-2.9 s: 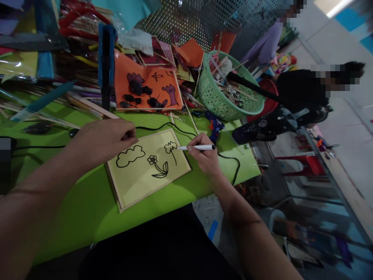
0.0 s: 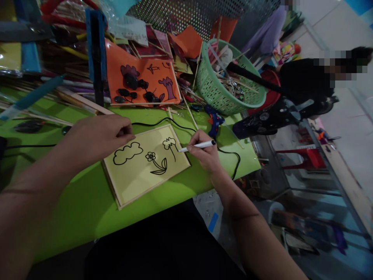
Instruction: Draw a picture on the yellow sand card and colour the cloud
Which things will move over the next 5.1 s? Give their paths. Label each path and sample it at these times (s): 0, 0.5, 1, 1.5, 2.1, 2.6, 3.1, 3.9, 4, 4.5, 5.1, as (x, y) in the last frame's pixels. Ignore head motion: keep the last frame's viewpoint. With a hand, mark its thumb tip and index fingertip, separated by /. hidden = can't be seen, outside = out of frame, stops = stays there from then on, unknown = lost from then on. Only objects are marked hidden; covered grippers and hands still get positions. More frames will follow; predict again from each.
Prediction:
white marker pen with black end: (198, 146) (199, 150) (199, 150) (196, 156) (193, 159) (199, 158) (201, 157) (200, 159) (201, 158) (211, 139) (211, 138)
right hand: (188, 147)/(192, 149) (189, 151)/(194, 153) (189, 151)/(194, 153) (185, 159)/(190, 159) (182, 162)/(186, 163) (188, 158)/(193, 160) (190, 156)/(196, 160) (190, 158)/(194, 162) (191, 156)/(195, 160) (201, 139)/(203, 135) (216, 137)/(207, 135)

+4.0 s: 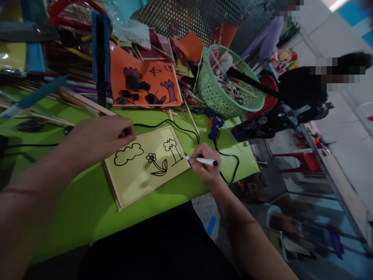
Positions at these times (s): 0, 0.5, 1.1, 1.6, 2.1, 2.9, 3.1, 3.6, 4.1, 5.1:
white marker pen with black end: (201, 160) (212, 141) (212, 141) (219, 141) (220, 139) (223, 139) (223, 139) (222, 140) (216, 139) (209, 135)
left hand: (131, 137)/(125, 140) (131, 136)/(125, 140) (130, 136)/(123, 140) (129, 136)/(122, 141) (126, 136)/(122, 139) (125, 135)/(122, 135) (125, 136)/(122, 137) (126, 135)/(123, 136) (125, 135)/(122, 136) (113, 122)/(113, 125)
right hand: (191, 158)/(195, 162) (202, 141)/(204, 137) (216, 139)/(208, 137) (226, 139)/(217, 137) (223, 137)/(219, 135) (227, 138)/(223, 136) (226, 138)/(223, 136) (225, 139)/(222, 136) (217, 141)/(218, 135) (214, 139)/(214, 132)

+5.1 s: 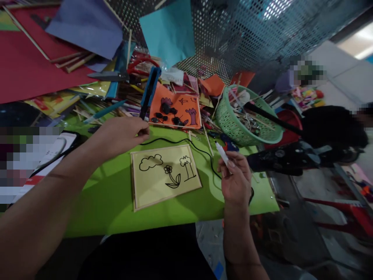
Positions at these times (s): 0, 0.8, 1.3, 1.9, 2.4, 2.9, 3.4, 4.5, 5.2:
white marker pen with black end: (224, 157) (221, 152) (194, 147) (193, 151) stops
left hand: (148, 134)/(146, 136) (154, 145)/(150, 147) stops
right hand: (228, 162)/(229, 155) (217, 153)/(218, 149) (190, 147)/(186, 144) (184, 149)/(190, 151) stops

